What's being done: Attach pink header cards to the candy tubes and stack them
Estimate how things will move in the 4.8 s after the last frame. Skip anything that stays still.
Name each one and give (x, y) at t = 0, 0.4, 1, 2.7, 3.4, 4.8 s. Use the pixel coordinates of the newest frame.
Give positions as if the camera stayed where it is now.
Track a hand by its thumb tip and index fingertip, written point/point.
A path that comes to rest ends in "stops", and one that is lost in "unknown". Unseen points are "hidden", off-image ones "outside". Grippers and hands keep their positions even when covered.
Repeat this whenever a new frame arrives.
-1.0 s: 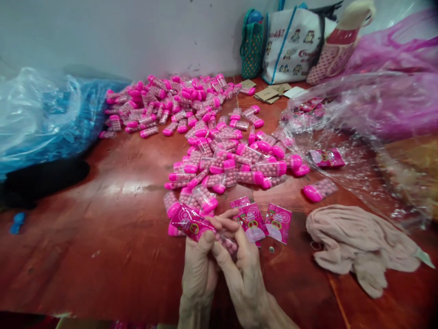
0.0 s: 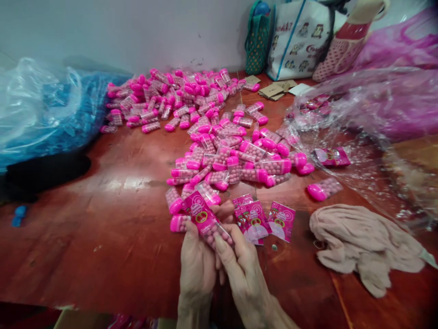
beige cloth: (366, 243) (366, 243) (366, 243) (367, 240) (378, 247) (368, 244)
right hand: (219, 239)/(212, 237) (219, 233)/(211, 230) (212, 235)/(210, 237) (356, 222)/(341, 224) (368, 236)/(368, 233) (281, 245)/(277, 260)

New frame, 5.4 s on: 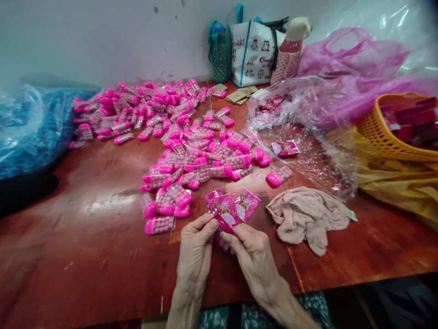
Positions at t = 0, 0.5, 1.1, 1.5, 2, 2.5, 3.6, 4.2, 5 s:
pink-capped candy tube: (279, 176) (279, 176) (279, 176) (279, 176) (279, 176) (279, 176) (271, 175) (237, 221) (235, 229)
pink printed label sleeve: (226, 217) (227, 216) (224, 213) (221, 219) (221, 223) (227, 221) (207, 221) (204, 217) (211, 224)
left hand: (221, 220)/(216, 216) (223, 217)/(221, 220) (217, 215)/(216, 214) (213, 218)/(206, 215) (215, 220)/(204, 215) (223, 223)/(218, 221) (191, 213)/(192, 211) (192, 212)/(189, 212) (199, 211)/(199, 211)
right hand: (228, 231)/(231, 252) (230, 229)/(237, 253) (233, 224)/(234, 235) (230, 226)/(230, 215) (233, 223)/(228, 227) (238, 219)/(233, 227) (273, 184)/(270, 178) (225, 226)/(235, 215) (223, 239)/(225, 224)

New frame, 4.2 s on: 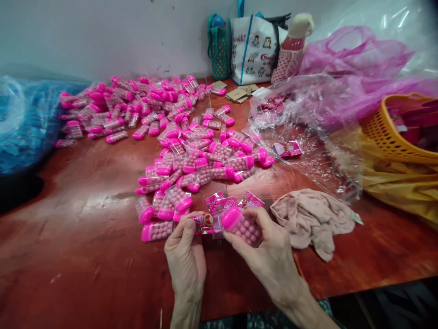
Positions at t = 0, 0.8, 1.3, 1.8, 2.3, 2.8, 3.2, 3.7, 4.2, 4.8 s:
pink-capped candy tube: (242, 227) (239, 235) (240, 231) (237, 235) (231, 238) (232, 234) (232, 233) (229, 233) (227, 227) (220, 227)
pink printed label sleeve: (205, 222) (213, 228) (207, 219) (204, 222) (204, 219) (210, 211) (211, 210) (210, 208) (212, 201) (212, 202)
left hand: (193, 218)/(190, 218) (201, 217)/(201, 216) (218, 224)/(208, 215) (214, 221)/(215, 215) (219, 234)/(219, 218) (222, 227)/(224, 215) (222, 226)/(223, 218) (221, 222)/(220, 220) (222, 222)/(224, 221) (222, 223)/(224, 217)
right hand: (230, 233)/(240, 221) (228, 247)/(229, 231) (228, 239)/(233, 225) (224, 243)/(230, 227) (218, 248)/(223, 243) (222, 241)/(221, 228) (220, 241)/(221, 220) (220, 240)/(217, 228) (227, 240)/(222, 248) (219, 237)/(214, 240)

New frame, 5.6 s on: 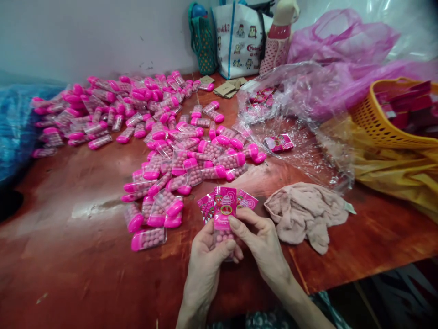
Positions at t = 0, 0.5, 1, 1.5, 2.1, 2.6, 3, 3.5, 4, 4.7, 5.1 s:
pink-capped candy tube: (224, 235) (222, 236) (224, 240) (230, 244) (223, 241) (239, 242) (233, 233) (227, 230) (223, 234) (232, 248) (233, 242)
pink printed label sleeve: (225, 207) (237, 208) (241, 209) (254, 211) (244, 210) (258, 214) (244, 205) (240, 205) (233, 206) (231, 217) (220, 216)
left hand: (238, 237)/(234, 227) (237, 240)/(230, 229) (229, 239)/(235, 242) (245, 245)/(244, 246) (231, 241)/(232, 242) (246, 243)/(249, 250) (236, 234)/(240, 241) (229, 234)/(233, 238) (226, 234)/(231, 238) (229, 218)/(227, 217) (222, 210)/(231, 213)
right hand: (231, 219)/(229, 224) (228, 221)/(225, 217) (225, 227)/(227, 230) (231, 225)/(234, 234) (227, 230)/(225, 240) (235, 224)/(238, 239) (247, 219)/(246, 238) (240, 220)/(237, 232) (226, 225)/(227, 233) (233, 249)/(229, 223) (232, 261)/(223, 256)

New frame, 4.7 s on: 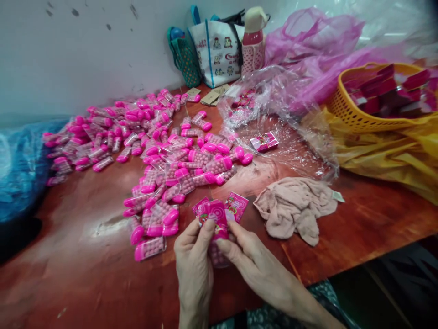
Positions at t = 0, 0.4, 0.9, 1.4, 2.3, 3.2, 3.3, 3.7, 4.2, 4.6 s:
pink-capped candy tube: (219, 249) (217, 243) (209, 266) (219, 256) (214, 243) (217, 233) (216, 236) stops
pink printed label sleeve: (217, 220) (205, 221) (187, 246) (202, 233) (200, 225) (207, 209) stops
left hand: (212, 221)/(212, 220) (205, 215)/(214, 217) (193, 244)/(208, 243) (210, 240)/(223, 231) (207, 240)/(206, 242) (209, 236)/(208, 230) (213, 235)/(210, 227) (210, 238)/(209, 227) (217, 237)/(212, 224) (219, 238)/(213, 228)
right hand: (220, 250)/(219, 226) (217, 260)/(212, 257) (204, 284)/(197, 273) (219, 269)/(212, 249) (217, 249)/(214, 231) (212, 243)/(213, 253) (215, 241)/(213, 251) (228, 234)/(218, 241) (222, 232)/(221, 236) (224, 231)/(221, 237)

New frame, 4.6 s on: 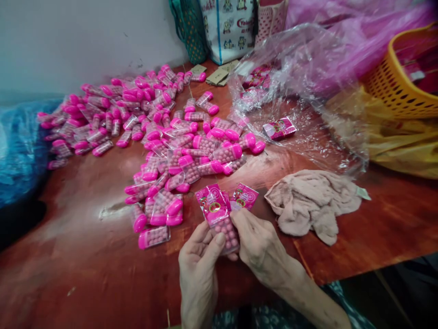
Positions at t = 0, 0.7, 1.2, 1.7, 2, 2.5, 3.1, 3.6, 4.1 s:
pink-capped candy tube: (224, 232) (221, 233) (223, 231) (221, 230) (221, 229) (220, 238) (221, 237) (225, 239) (219, 240)
pink printed label sleeve: (213, 204) (212, 201) (214, 201) (213, 203) (213, 202) (213, 207) (213, 208) (220, 212) (224, 208)
left hand: (227, 233)/(221, 221) (219, 236)/(214, 220) (223, 231)/(222, 220) (221, 230)/(220, 221) (222, 229)/(222, 220) (220, 235)/(218, 225) (220, 235)/(214, 225) (228, 239)/(220, 232) (208, 232)/(205, 233)
right hand: (234, 226)/(229, 232) (233, 225)/(222, 222) (235, 223)/(231, 234) (237, 225)/(222, 221) (231, 227)/(227, 233) (230, 227)/(229, 237) (233, 231)/(233, 243) (218, 219)/(222, 224) (221, 232)/(219, 236)

